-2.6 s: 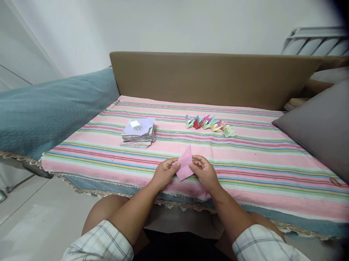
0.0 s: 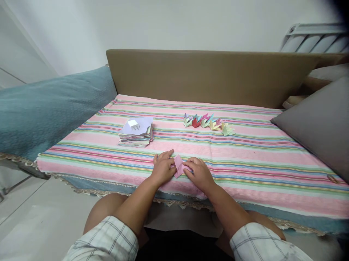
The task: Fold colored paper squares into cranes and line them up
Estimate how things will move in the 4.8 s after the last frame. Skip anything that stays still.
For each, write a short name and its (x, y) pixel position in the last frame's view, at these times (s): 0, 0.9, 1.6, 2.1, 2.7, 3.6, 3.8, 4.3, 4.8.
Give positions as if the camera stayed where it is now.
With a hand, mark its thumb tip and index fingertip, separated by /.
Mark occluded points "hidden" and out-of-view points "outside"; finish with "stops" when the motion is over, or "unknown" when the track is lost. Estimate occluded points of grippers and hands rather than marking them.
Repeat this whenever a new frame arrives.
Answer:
pink folded origami paper: (178, 166) (178, 164) (181, 163) (185, 164) (183, 164) (186, 163) (187, 163) (189, 165) (190, 165)
left hand: (175, 168)/(179, 166) (179, 178)/(179, 173) (182, 175)/(180, 150) (185, 172)/(183, 157) (177, 162)/(181, 158) (187, 174)/(184, 167) (187, 174)/(187, 170) stops
right hand: (185, 169)/(182, 164) (185, 169)/(182, 163) (186, 168)/(184, 165) (191, 168)/(192, 153) (188, 170)/(187, 164) (188, 171)/(187, 166) (190, 170)/(187, 165) (194, 170)/(190, 167) (194, 169)/(188, 169)

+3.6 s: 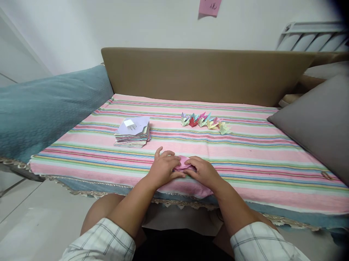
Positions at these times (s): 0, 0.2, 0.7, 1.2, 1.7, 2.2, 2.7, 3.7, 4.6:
pink folded origami paper: (183, 163) (184, 163) (186, 164) (187, 164) (187, 165) (183, 165) (180, 166) (176, 166) (176, 164)
left hand: (185, 174)/(182, 167) (185, 174)/(184, 170) (185, 173)/(184, 171) (185, 175)/(185, 172) (182, 174)/(182, 169) (180, 165)/(179, 169) (178, 167)/(176, 168) (171, 167)/(169, 167) (170, 165)/(166, 165)
right hand: (185, 170)/(184, 166) (187, 170)/(185, 164) (191, 170)/(187, 167) (191, 169)/(186, 168) (188, 172)/(183, 169) (186, 167)/(187, 172) (182, 167)/(185, 171) (180, 164)/(182, 168) (179, 166)/(182, 169)

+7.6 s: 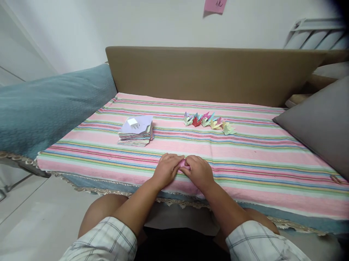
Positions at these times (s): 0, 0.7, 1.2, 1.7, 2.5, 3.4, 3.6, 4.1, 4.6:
left hand: (180, 165)/(184, 157) (181, 168)/(186, 170) (182, 170)/(186, 171) (184, 171)/(187, 173) (182, 169)/(188, 169) (183, 184)/(188, 169) (181, 188)/(187, 169) (178, 188)/(187, 170) (175, 163)/(176, 161)
right hand: (181, 167)/(187, 168) (192, 167)/(190, 169) (195, 169)/(194, 170) (198, 168)/(199, 169) (197, 166)/(192, 165) (197, 166)/(191, 164) (197, 166)/(191, 164) (189, 169)/(184, 163) (185, 168)/(180, 161)

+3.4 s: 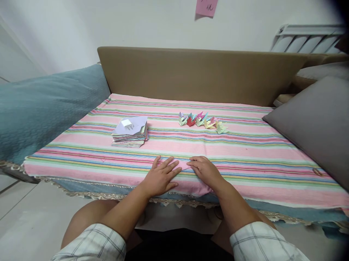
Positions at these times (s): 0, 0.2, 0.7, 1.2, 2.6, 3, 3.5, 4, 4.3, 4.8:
pink folded origami paper: (183, 166) (183, 166) (179, 166) (175, 166) (173, 166) (173, 167) (172, 167) (170, 166) (171, 166) (178, 166)
left hand: (178, 184)/(183, 169) (177, 188)/(182, 169) (173, 188)/(182, 170) (171, 163)/(172, 162) (169, 162)/(171, 161) (169, 162)/(174, 163) (166, 163)/(172, 162) (161, 162)/(166, 160) (158, 162)/(164, 162) (171, 179)/(179, 164)
right hand: (191, 166)/(186, 164) (191, 166)/(186, 164) (184, 168)/(179, 163) (180, 168)/(175, 161) (180, 169)/(174, 161) (180, 170)/(173, 163) (180, 169)/(175, 163) (180, 169)/(174, 163) (180, 169)/(174, 164) (182, 168)/(179, 163)

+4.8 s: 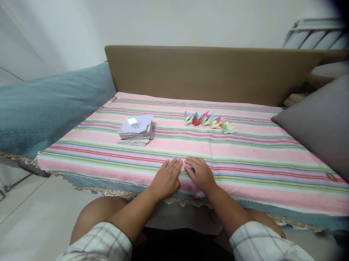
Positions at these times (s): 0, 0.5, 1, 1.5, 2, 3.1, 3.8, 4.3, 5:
right hand: (187, 167)/(183, 162) (193, 165)/(190, 164) (191, 161)/(192, 165) (190, 159)/(192, 166) (189, 160)/(191, 166) (189, 159)/(191, 165) (192, 160)/(195, 167) (193, 162)/(197, 167) (190, 174)/(190, 159)

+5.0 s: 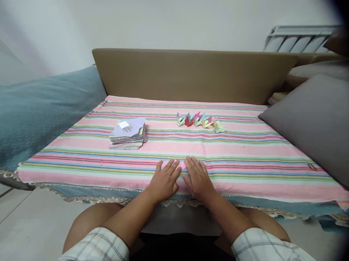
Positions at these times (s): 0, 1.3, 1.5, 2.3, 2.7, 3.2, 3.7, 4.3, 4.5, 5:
pink folded origami paper: (183, 165) (179, 166) (180, 166) (174, 166) (181, 166) (183, 166) (180, 166) (177, 167) stops
left hand: (175, 182)/(182, 169) (176, 182)/(180, 170) (173, 181)/(179, 173) (166, 183)/(165, 169) (179, 185)/(180, 168) (182, 188)/(181, 166) (179, 187)/(181, 166) (179, 186)/(177, 159) (177, 184)/(173, 157) (172, 185)/(175, 167)
right hand: (185, 175)/(184, 160) (176, 185)/(177, 166) (180, 184)/(181, 166) (180, 186)/(179, 170) (180, 184)/(179, 169) (185, 180)/(186, 168) (171, 186)/(174, 164) (174, 184)/(179, 164) (173, 184)/(178, 164) (173, 187)/(174, 167)

